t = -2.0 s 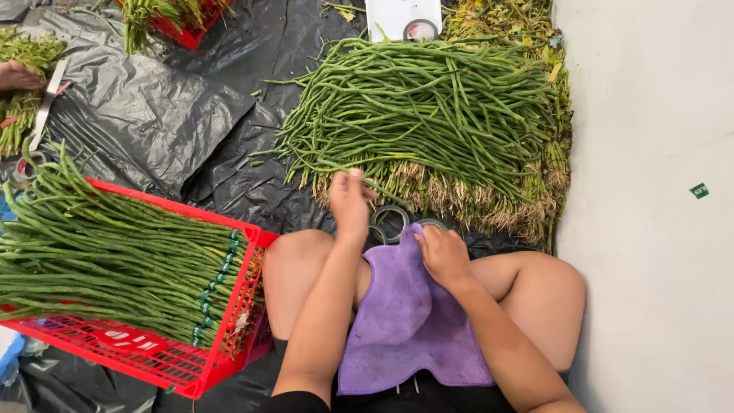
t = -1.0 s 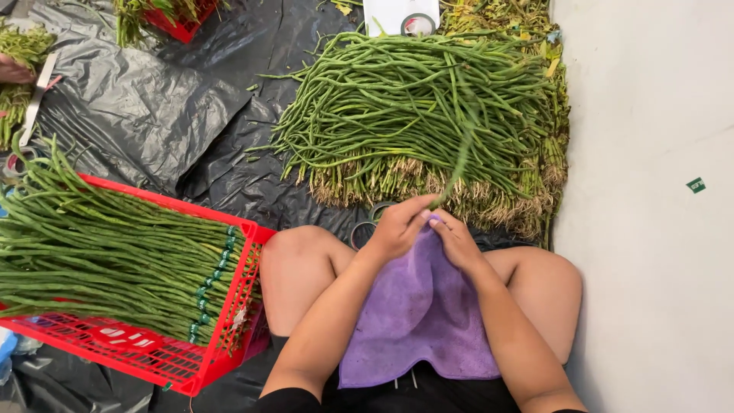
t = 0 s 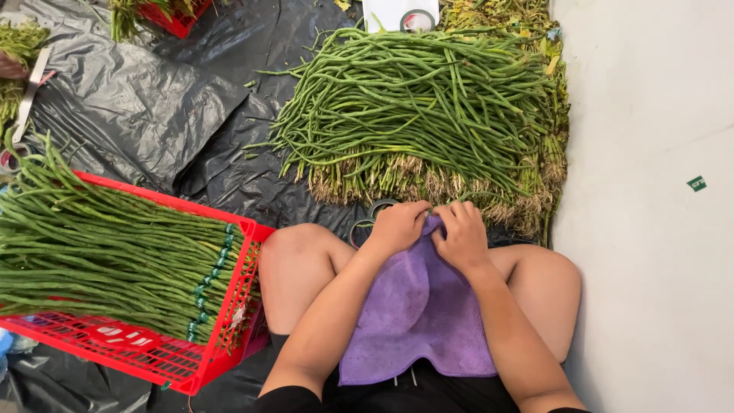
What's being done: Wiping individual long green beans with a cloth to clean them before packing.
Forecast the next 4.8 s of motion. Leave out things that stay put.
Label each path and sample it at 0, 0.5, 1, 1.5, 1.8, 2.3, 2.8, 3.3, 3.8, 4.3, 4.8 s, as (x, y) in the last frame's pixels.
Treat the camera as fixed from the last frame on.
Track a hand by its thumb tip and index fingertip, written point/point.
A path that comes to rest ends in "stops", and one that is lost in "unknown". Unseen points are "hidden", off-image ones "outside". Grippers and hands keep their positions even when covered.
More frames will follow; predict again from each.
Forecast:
left hand: (422, 211)/(429, 208) (424, 211)/(428, 208) (426, 214)/(437, 208) (432, 217)/(431, 220) (431, 215)/(430, 221) (429, 210)/(426, 223) (428, 208)/(426, 223) (434, 217)/(428, 217) (428, 210)/(424, 211) (424, 201)/(419, 216) (412, 203)/(404, 213)
right hand: (437, 230)/(436, 214) (441, 225)/(433, 208) (439, 219)/(427, 210) (446, 213)/(429, 209) (447, 211)/(431, 208) (445, 212)/(448, 183) (446, 215)/(446, 186) (448, 213)/(446, 190) (443, 206)/(452, 201) (428, 216)/(424, 204) (426, 215)/(425, 210)

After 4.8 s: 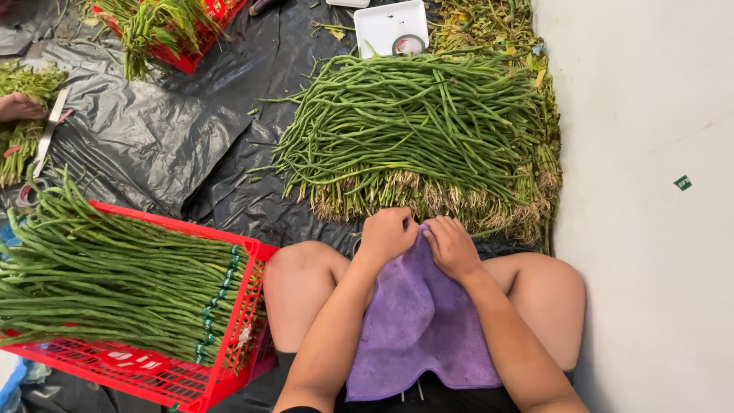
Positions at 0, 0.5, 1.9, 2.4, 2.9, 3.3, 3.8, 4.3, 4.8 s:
long green bean: hidden hidden (411, 215) (403, 208) (348, 166) (332, 177) (341, 187) (364, 189) (358, 187)
left hand: (410, 220)/(402, 230) (407, 218)/(401, 225) (392, 205)/(385, 220) (358, 195)/(357, 217) (324, 190)/(334, 206) (345, 196)/(354, 195) (367, 196)/(374, 190) (391, 200)/(398, 199) (381, 195)/(382, 190)
right hand: (424, 232)/(424, 227) (422, 232)/(423, 226) (438, 222)/(436, 220) (455, 217)/(449, 217) (454, 228)/(451, 226) (433, 248)/(432, 237) (417, 248)/(418, 225) (423, 235)/(422, 217) (426, 229)/(411, 229)

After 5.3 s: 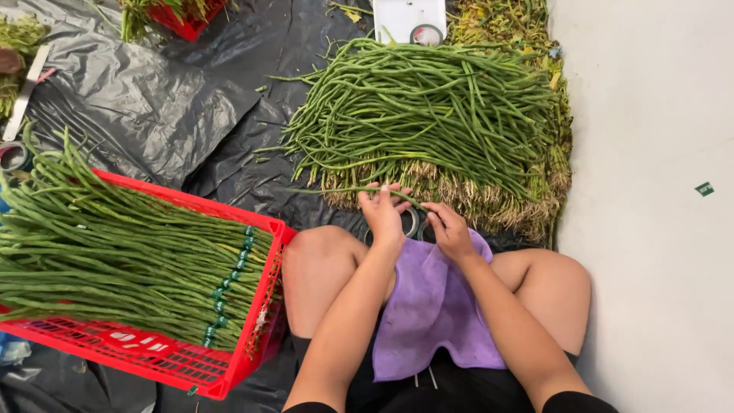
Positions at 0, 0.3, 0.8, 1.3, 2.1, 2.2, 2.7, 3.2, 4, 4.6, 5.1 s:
long green bean: (369, 189) (378, 200) (372, 207) (376, 216) (384, 207) stops
green tape roll: (373, 237) (373, 237) (373, 237) (373, 237) (373, 237) (373, 237) (384, 232) (471, 207) hidden hidden (488, 198)
left hand: (382, 186)/(375, 184) (377, 201)/(344, 204) (420, 226)/(426, 214) (417, 225)/(417, 230) (430, 213)/(434, 206) (429, 212)/(434, 202) (444, 218)/(444, 208) (437, 218)/(428, 198) (425, 245)/(422, 228) stops
right hand: (430, 213)/(420, 205) (437, 206)/(428, 202) (426, 225)/(423, 221) (442, 248)/(443, 248) (405, 260)/(412, 263) (403, 257)/(409, 259) (412, 230)/(407, 220) (489, 227)/(476, 220) (457, 200)/(447, 179) (457, 201)/(444, 185) (451, 198)/(439, 188)

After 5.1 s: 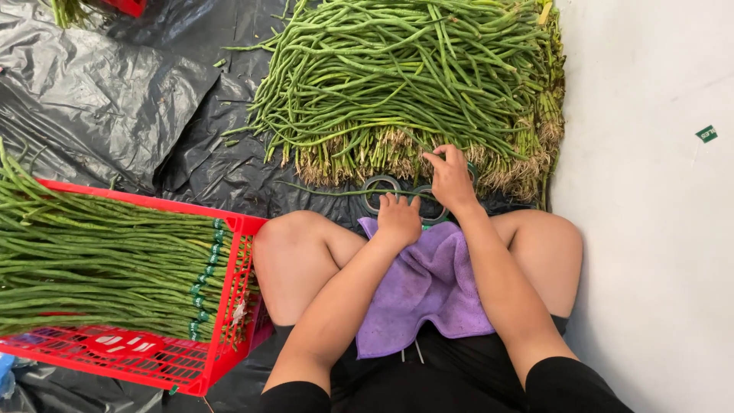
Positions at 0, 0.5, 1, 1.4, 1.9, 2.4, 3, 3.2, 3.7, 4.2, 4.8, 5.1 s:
purple cloth: (424, 287) (424, 287) (424, 287) (424, 287) (424, 287) (425, 278) (422, 274) (425, 269) (425, 269) (426, 270) (415, 279) (414, 280)
long green bean: hidden (419, 160) (415, 168) (414, 158) (395, 162) (323, 159) (396, 172) (401, 169) (425, 180) (412, 177) (397, 173) (389, 174)
left hand: (417, 216)/(414, 198) (420, 195)/(407, 161) (417, 185)/(415, 157) (401, 167)/(402, 146) (397, 163)/(398, 147) (315, 149)/(308, 138) (403, 163)/(407, 156) (409, 167)/(413, 159) (431, 183)/(429, 171) (425, 187)/(426, 159) (398, 171)/(400, 157) (385, 164)/(384, 150)
right hand: (438, 167)/(424, 157) (432, 166)/(421, 158) (425, 171)/(414, 167) (429, 161)/(426, 152) (411, 196)/(410, 183) (434, 217)/(464, 207) (424, 207)/(415, 194) (432, 188)/(423, 174) (437, 180)/(433, 175) (434, 184)/(432, 177) (411, 191)/(404, 189) (411, 194)/(404, 193)

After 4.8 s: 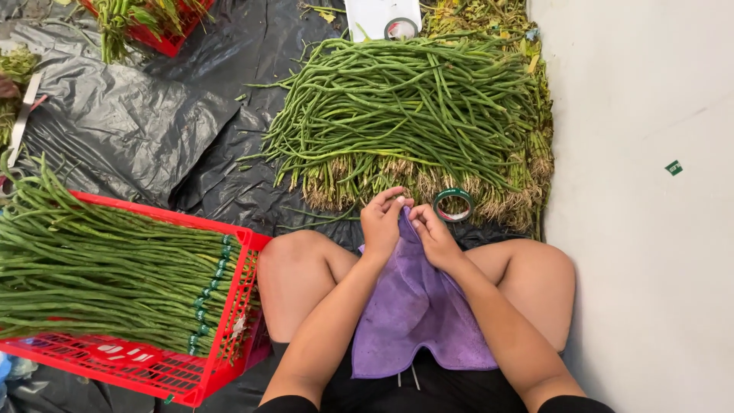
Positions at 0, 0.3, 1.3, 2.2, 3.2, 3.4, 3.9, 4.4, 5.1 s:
purple cloth: (415, 304) (414, 305) (414, 305) (420, 303) (428, 292) (427, 293) (426, 300) (428, 302) (430, 288)
long green bean: (401, 203) (394, 204) (370, 191) (350, 191) (417, 211) (424, 214) hidden hidden (429, 233)
left hand: (403, 201)/(405, 188) (391, 194)/(391, 182) (352, 179)/(345, 166) (345, 186)/(323, 166) (421, 216)/(421, 213) (424, 218)/(424, 217) (429, 234)/(428, 233) (431, 239)/(432, 235) (417, 241)/(422, 240)
right hand: (414, 221)/(408, 218) (414, 223)/(407, 222) (415, 230)/(408, 230) (431, 222)/(427, 215) (445, 206)/(440, 207) (444, 208)/(440, 205) (445, 215)/(440, 220) (451, 213)/(445, 219) (479, 204)/(469, 204)

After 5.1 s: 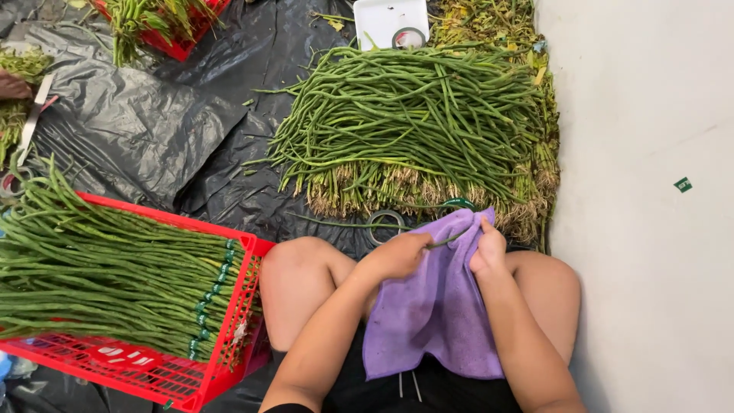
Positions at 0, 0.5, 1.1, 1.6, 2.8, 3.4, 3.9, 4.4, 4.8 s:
purple cloth: (435, 298) (437, 294) (449, 282) (454, 276) (450, 275) (456, 273) (459, 272) (443, 278) (439, 278)
long green bean: (436, 243) (436, 241) (426, 231) (441, 241) (433, 226) (440, 228) (439, 228) (439, 237) (426, 225)
left hand: (424, 251)/(429, 250) (430, 247)/(429, 248) (416, 234)/(415, 236) (433, 246)/(432, 252) (423, 233)/(437, 238) (438, 233)/(426, 240) (431, 221)/(426, 241) (436, 241)/(439, 252) (420, 226)/(418, 234)
right hand: (486, 215)/(475, 215) (490, 213)/(478, 210) (508, 208)/(494, 202) (519, 205)/(503, 196) (500, 210)/(496, 201) (522, 204)/(510, 196) (526, 205)/(522, 195) (477, 213)/(485, 200) (446, 203)/(448, 195)

